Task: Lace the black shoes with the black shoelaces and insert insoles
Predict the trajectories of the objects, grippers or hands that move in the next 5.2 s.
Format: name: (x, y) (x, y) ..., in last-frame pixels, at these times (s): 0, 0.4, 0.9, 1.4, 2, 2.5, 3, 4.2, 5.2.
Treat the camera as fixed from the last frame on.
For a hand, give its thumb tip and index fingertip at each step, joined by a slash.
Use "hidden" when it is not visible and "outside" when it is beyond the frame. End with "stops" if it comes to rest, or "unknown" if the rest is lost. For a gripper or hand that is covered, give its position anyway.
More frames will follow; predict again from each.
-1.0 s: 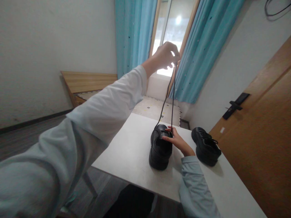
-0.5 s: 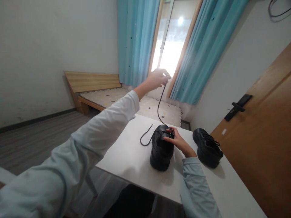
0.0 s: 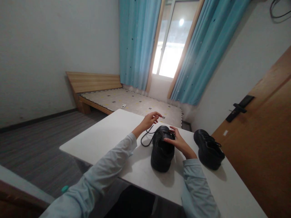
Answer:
black shoelace: (152, 133) (152, 134) (153, 135) (153, 135) (153, 135) (153, 131) (154, 127) (176, 130) (177, 131)
left hand: (160, 117)/(161, 117) (158, 126)/(160, 126) (158, 133)/(159, 132) (159, 132)/(159, 131) (160, 134)/(160, 131) (152, 129)/(155, 128) (153, 121)/(153, 117) (165, 141)/(169, 131) (165, 143)/(170, 137)
right hand: (164, 139)/(169, 127) (165, 135)/(165, 131) (164, 135)/(162, 133) (163, 134)/(160, 133) (162, 135)/(161, 135) (164, 133)/(164, 135) (166, 133)/(166, 134) (202, 125)/(201, 129) (207, 130)/(204, 130)

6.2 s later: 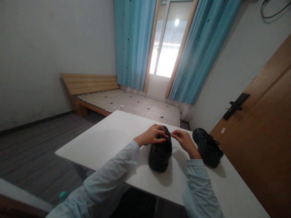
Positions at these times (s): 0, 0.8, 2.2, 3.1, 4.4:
black shoelace: (170, 134) (170, 135) (163, 129) (158, 124) (158, 134)
left hand: (165, 141)/(168, 138) (165, 136)/(168, 131) (163, 126)/(163, 128) (151, 114)/(149, 116) (160, 135)/(159, 134)
right hand: (170, 134)/(171, 136) (170, 135)/(171, 136) (167, 140)/(169, 134) (165, 141)/(170, 130) (162, 137)/(161, 136)

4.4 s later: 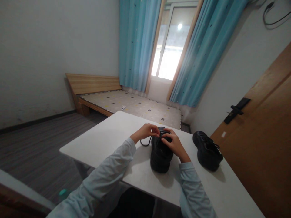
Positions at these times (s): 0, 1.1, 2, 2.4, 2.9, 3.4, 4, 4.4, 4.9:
black shoelace: (158, 136) (159, 136) (168, 134) (169, 136) (169, 140) (169, 142) (159, 139) (148, 141) (149, 136)
left hand: (160, 137)/(159, 136) (161, 137)/(161, 136) (162, 144)/(166, 130) (162, 144)/(165, 132) (161, 143)/(164, 132) (162, 143)/(164, 132) (149, 127)/(147, 127) (146, 132)/(145, 131) (151, 124)/(149, 124)
right hand: (162, 138)/(161, 138) (161, 138)/(160, 138) (173, 131)/(173, 134) (176, 129)/(176, 133) (178, 131)/(176, 132) (178, 134)/(177, 136) (176, 137)/(174, 136) (179, 132)/(179, 131) (179, 129)/(178, 127)

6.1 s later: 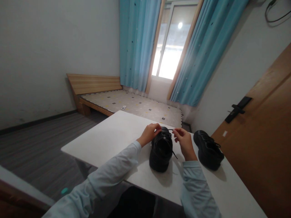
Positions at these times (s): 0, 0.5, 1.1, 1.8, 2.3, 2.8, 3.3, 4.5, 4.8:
black shoelace: (166, 130) (171, 129) (172, 130) (171, 133) stops
left hand: (161, 130)/(160, 130) (166, 133)/(169, 132) (166, 136)/(169, 137) (167, 135)/(169, 137) (167, 136)/(169, 137) (165, 129)/(167, 132) (168, 133)/(167, 134) stops
right hand: (172, 130)/(173, 131) (180, 129)/(182, 131) (175, 133)/(178, 132) (171, 135)/(174, 135) (171, 136)/(172, 137) (172, 136)/(172, 138) (172, 135)/(171, 137) stops

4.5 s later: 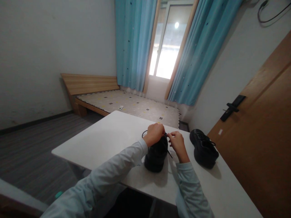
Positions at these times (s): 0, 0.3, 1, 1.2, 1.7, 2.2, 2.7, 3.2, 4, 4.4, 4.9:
black shoelace: (165, 134) (165, 134) (163, 127) (160, 126) (158, 130) (152, 130) (153, 131) (154, 134) stops
left hand: (162, 134)/(163, 134) (163, 133)/(162, 134) (159, 118)/(158, 121) (154, 116)/(153, 120) (149, 115)/(148, 118) (143, 111)/(142, 114) (153, 126)/(153, 126) (154, 134)/(154, 134) (156, 135)/(156, 134) stops
right hand: (168, 133)/(166, 137) (168, 133)/(167, 136) (167, 133)/(166, 134) (168, 133)/(168, 133) (166, 132)/(167, 131) (169, 132)/(169, 133) (162, 133)/(161, 134) (162, 133)/(159, 134) stops

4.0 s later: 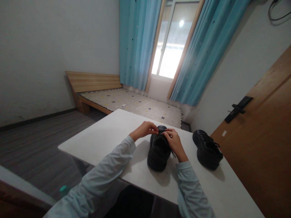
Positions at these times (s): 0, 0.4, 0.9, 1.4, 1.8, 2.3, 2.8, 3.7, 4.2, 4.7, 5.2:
black shoelace: (157, 134) (157, 134) (157, 135) (158, 135) (160, 134) (168, 131) (172, 132) (170, 135) (169, 136) (169, 136) (163, 132)
left hand: (158, 134)/(158, 133) (159, 133)/(159, 133) (159, 135)/(159, 133) (159, 136)/(159, 133) (160, 134)/(159, 131) (162, 144)/(165, 128) (161, 142)/(165, 129) (164, 138)/(166, 132) (166, 139)/(167, 136) (167, 138)/(167, 136) (164, 127)/(163, 129)
right hand: (164, 132)/(161, 133) (164, 132)/(161, 134) (163, 133)/(160, 134) (163, 135)/(160, 136) (163, 135)/(161, 136) (179, 126)/(177, 129) (198, 127)/(197, 129) (172, 133)/(173, 133) (167, 134)/(168, 132) (166, 133)/(166, 134) (164, 139)/(164, 131)

